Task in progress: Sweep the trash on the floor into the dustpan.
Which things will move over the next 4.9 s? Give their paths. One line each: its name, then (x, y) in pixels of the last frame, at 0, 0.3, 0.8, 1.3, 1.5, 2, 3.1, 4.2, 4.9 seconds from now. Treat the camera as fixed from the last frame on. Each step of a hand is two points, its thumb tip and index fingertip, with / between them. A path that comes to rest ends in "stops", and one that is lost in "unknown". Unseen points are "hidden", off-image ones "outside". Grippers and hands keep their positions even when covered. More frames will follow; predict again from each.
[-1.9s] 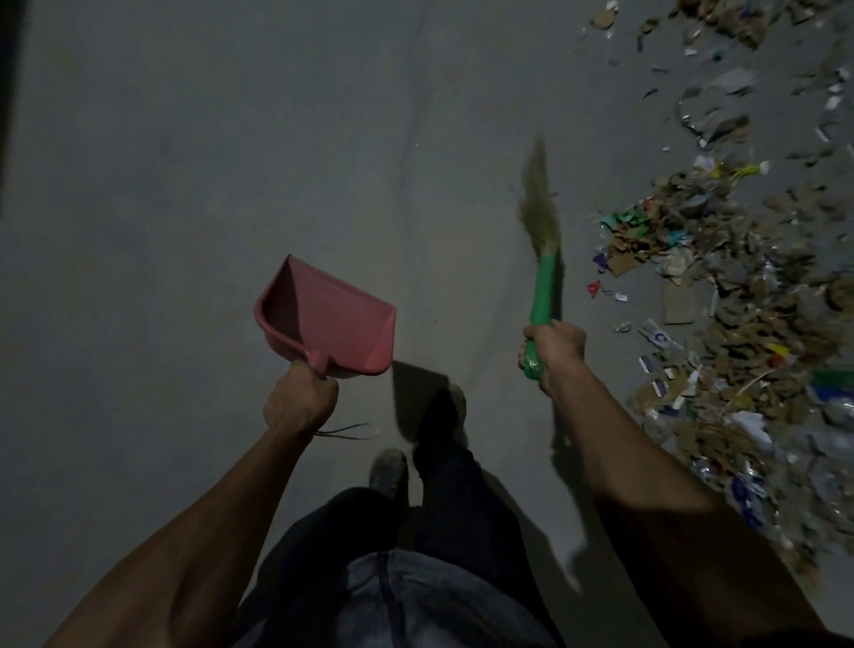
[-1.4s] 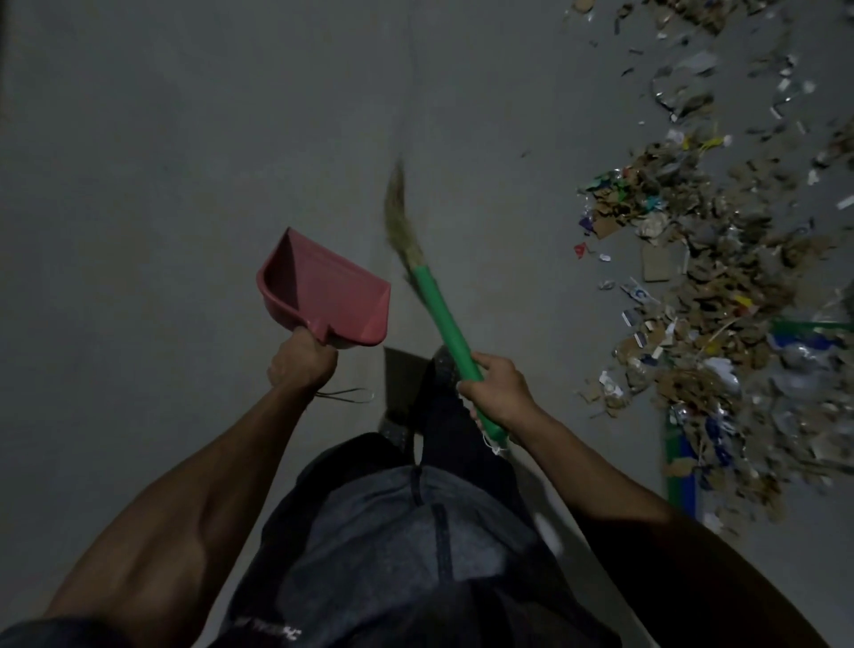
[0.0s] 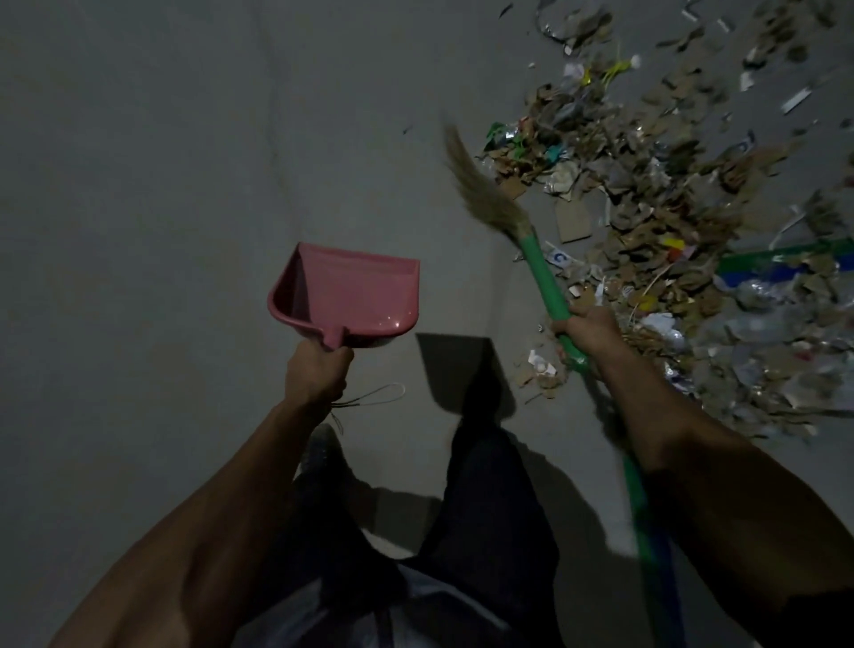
pink plastic dustpan: (346, 295) (426, 259) (463, 242) (447, 305) (436, 349) (441, 522) outside outside outside
grass broom with green handle: (528, 247) (614, 192) (626, 218) (671, 278) (654, 326) (723, 572) outside outside outside
pile of cardboard, paper and plastic scraps: (654, 234) (658, 214) (690, 225) (698, 238) (688, 256) (688, 256) (688, 256) (688, 256) outside
left hand: (342, 357)/(344, 359) (419, 325)/(420, 329) (455, 314)/(453, 323) (438, 376)/(433, 385) (426, 418)/(419, 428) (440, 567)/(417, 584) outside outside outside
right hand: (554, 333)/(555, 318) (624, 258)/(627, 254) (609, 311)/(613, 291) (657, 355)/(661, 342) (641, 423)/(647, 397) outside outside outside outside

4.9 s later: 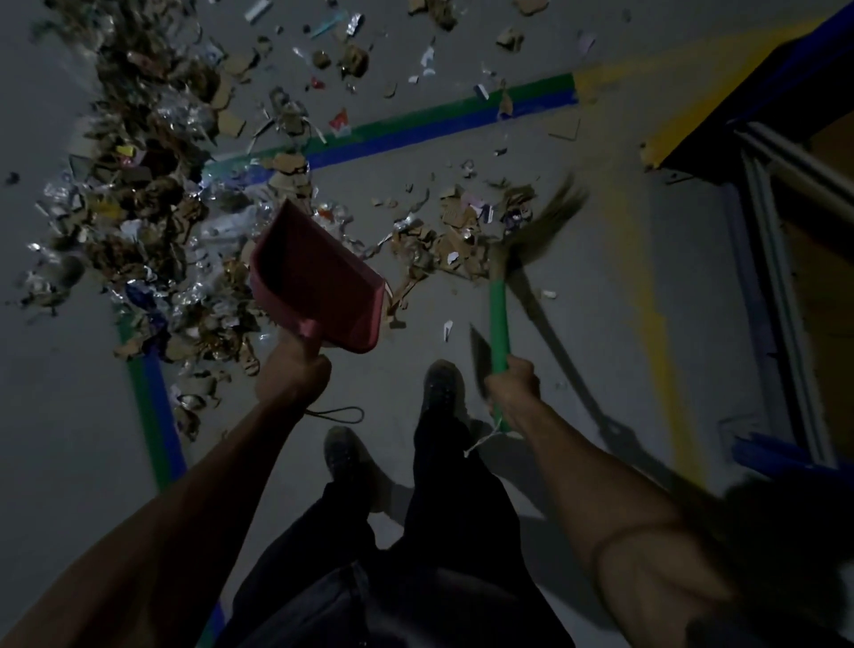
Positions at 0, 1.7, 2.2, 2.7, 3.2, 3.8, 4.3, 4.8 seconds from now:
pink plastic dustpan: (316, 282) hidden (277, 386) (207, 399) (152, 374) (141, 295) (121, 280) (123, 273)
grass broom with green handle: (499, 291) (426, 386) (476, 413) (351, 367) (379, 333) (227, 193) (257, 171) (272, 154)
pile of cardboard, paper and plastic scraps: (173, 207) (187, 309) (137, 298) (123, 305) (66, 273) (66, 177) (42, 155) (27, 148)
right hand: (493, 382)/(498, 361) (404, 468)/(410, 446) (431, 502)/(450, 478) (355, 445)/(358, 422) (376, 411)/(378, 402) (253, 259)/(250, 245) (290, 268)/(304, 224) (297, 223)/(307, 207)

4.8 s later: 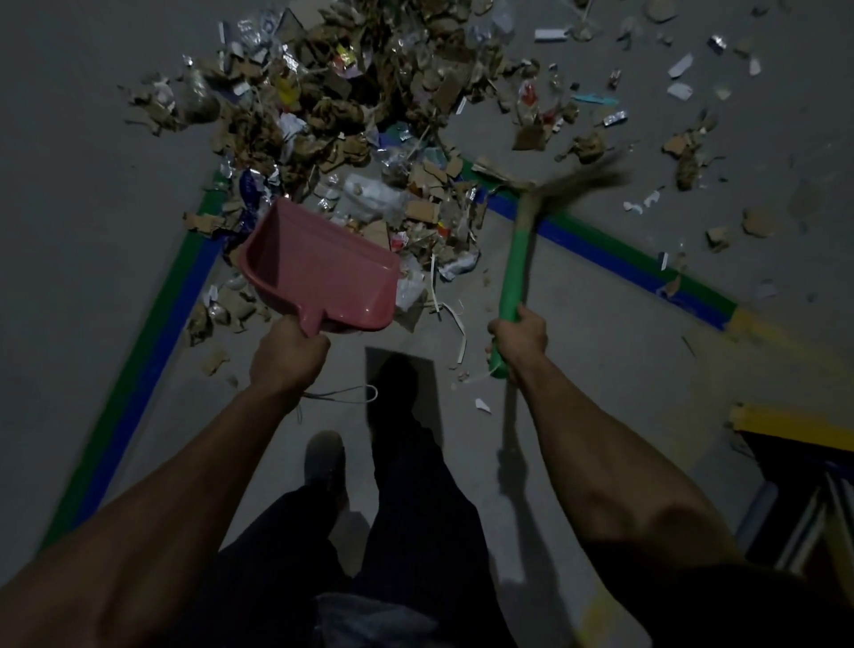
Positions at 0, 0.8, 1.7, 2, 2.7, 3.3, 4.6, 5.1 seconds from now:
pink plastic dustpan: (320, 270) (349, 223) (255, 293) (183, 348) (155, 377) (131, 351) (192, 258) (127, 360)
grass broom with green handle: (519, 251) (618, 204) (467, 356) (429, 521) (326, 445) (322, 418) (398, 308) (322, 316)
pile of cardboard, paper and plastic scraps: (354, 120) (358, 106) (358, 106) (358, 106) (170, 266) (162, 214) (290, 86) (221, 171)
left hand: (320, 340)/(320, 342) (350, 291)/(344, 301) (243, 362)/(247, 371) (171, 407)/(158, 417) (140, 429)/(128, 442) (112, 414)/(109, 423) (191, 337)/(192, 342) (146, 438)/(157, 432)
right hand: (492, 328)/(505, 311) (576, 276)/(598, 263) (416, 469)/(462, 428) (351, 595)/(372, 572) (271, 529)/(290, 501) (280, 494)/(297, 475) (359, 388)/(378, 374) (309, 394)/(320, 373)

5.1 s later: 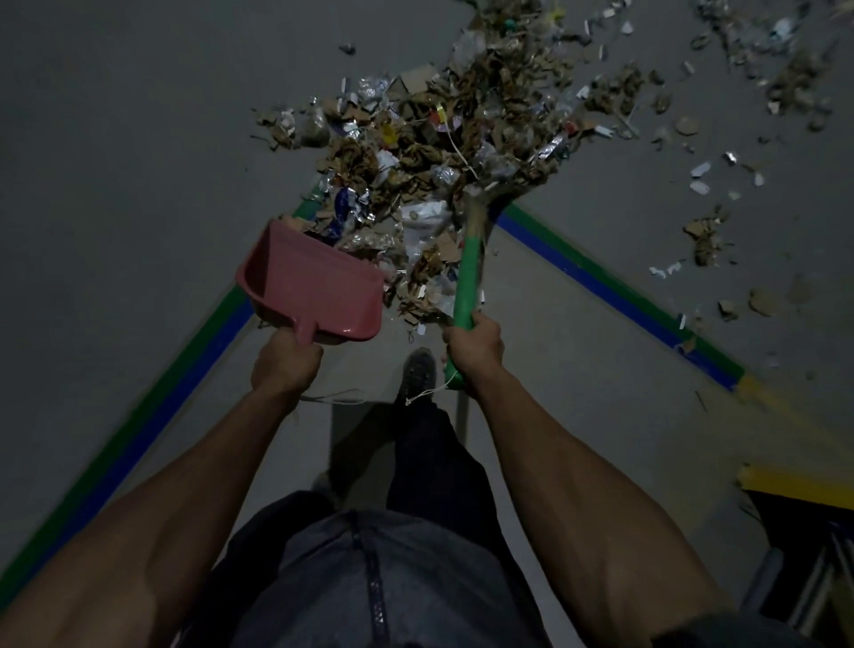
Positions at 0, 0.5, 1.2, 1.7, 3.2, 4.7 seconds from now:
pink plastic dustpan: (312, 283) (165, 447) (81, 498) (151, 425) (147, 492) (197, 414)
grass broom with green handle: (468, 274) (402, 426) (254, 400) (305, 391) (326, 443) (371, 252)
pile of cardboard, paper and plastic scraps: (440, 154) (373, 233) (373, 233) (385, 198) (386, 206) (387, 173)
left hand: (311, 348)/(313, 348) (175, 503)/(179, 507) (98, 537)/(124, 560) (178, 494)/(163, 495) (186, 562)/(169, 536) (235, 478)/(217, 464)
right hand: (445, 333)/(453, 320) (383, 512)/(400, 504) (352, 497)/(344, 454) (387, 430)/(390, 411) (406, 479)/(396, 460) (407, 299)/(410, 294)

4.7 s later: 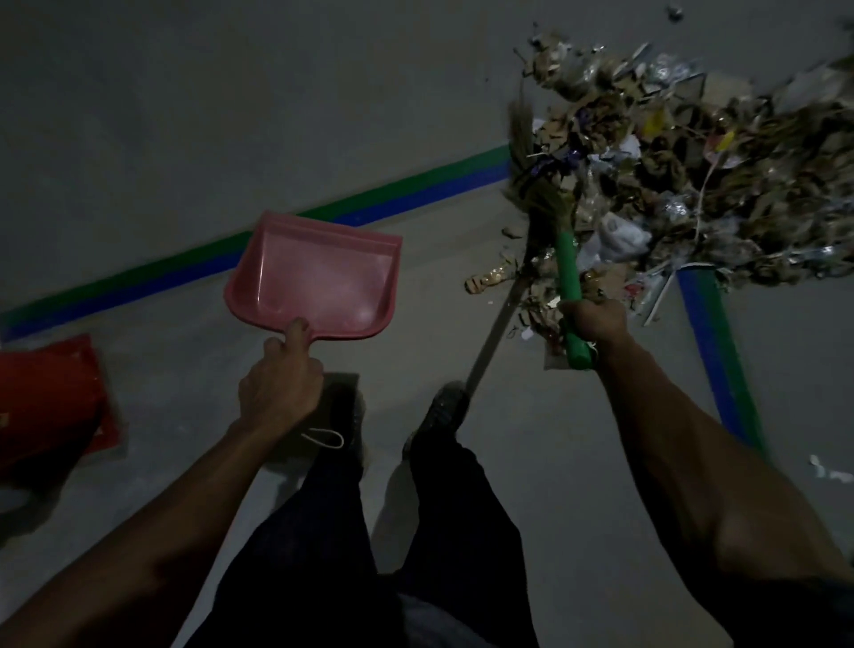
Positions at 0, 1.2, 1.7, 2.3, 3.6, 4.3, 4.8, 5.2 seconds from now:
pink plastic dustpan: (316, 277) (279, 352) (295, 376) (510, 385) (592, 405) (608, 410) (572, 491) (497, 532)
grass broom with green handle: (564, 240) (460, 421) (521, 451) (708, 413) (791, 493) outside outside (730, 618)
pile of cardboard, paper and plastic scraps: (674, 174) (675, 257) (711, 317) outside outside (830, 209) (788, 225) (759, 199)
left hand: (309, 354)/(303, 330) (259, 428)/(262, 406) (264, 446)/(273, 420) (491, 454)/(473, 432) (574, 472)/(546, 451) (587, 478)/(559, 454) (538, 556)/(518, 529) (469, 602)/(454, 567)
right hand: (562, 310)/(567, 308) (482, 525)/(489, 513) (513, 539)/(528, 519) (752, 512)/(747, 496) outside outside outside outside

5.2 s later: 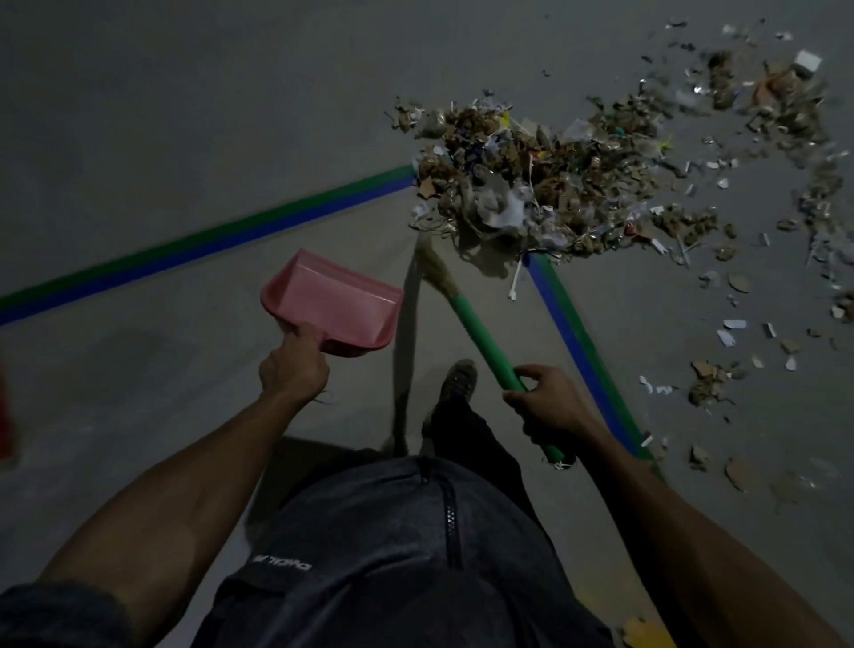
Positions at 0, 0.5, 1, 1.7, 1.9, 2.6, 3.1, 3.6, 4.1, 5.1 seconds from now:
pink plastic dustpan: (332, 305) (333, 251) (345, 206) (335, 142) (324, 112) (304, 74) (307, 67) (299, 75) (328, 60) (637, 137)
grass broom with green handle: (480, 337) (491, 254) (508, 203) (496, 145) (464, 110) (394, 43) (399, 34) (377, 60) (427, 75) (706, 279)
pile of cardboard, paper and plastic scraps: (534, 180) (534, 180) (541, 143) (535, 122) (535, 122) (511, 121) (524, 123) (534, 156) stops
left hand: (315, 353)/(306, 339) (324, 303)/(312, 291) (343, 253)/(329, 249) (329, 183)/(313, 178) (316, 146)/(305, 143) (288, 97)/(283, 94) (289, 89)/(283, 86) (280, 97)/(273, 94) (304, 92)/(302, 89) (592, 156)/(585, 149)
right hand: (507, 393)/(515, 365) (529, 295)/(529, 292) (533, 235)/(533, 226) (518, 178)/(520, 175) (477, 139)/(489, 137) (387, 81)/(393, 87) (387, 61)/(396, 63) (376, 94)/(390, 101) (420, 113)/(438, 112) (652, 311)/(664, 319)

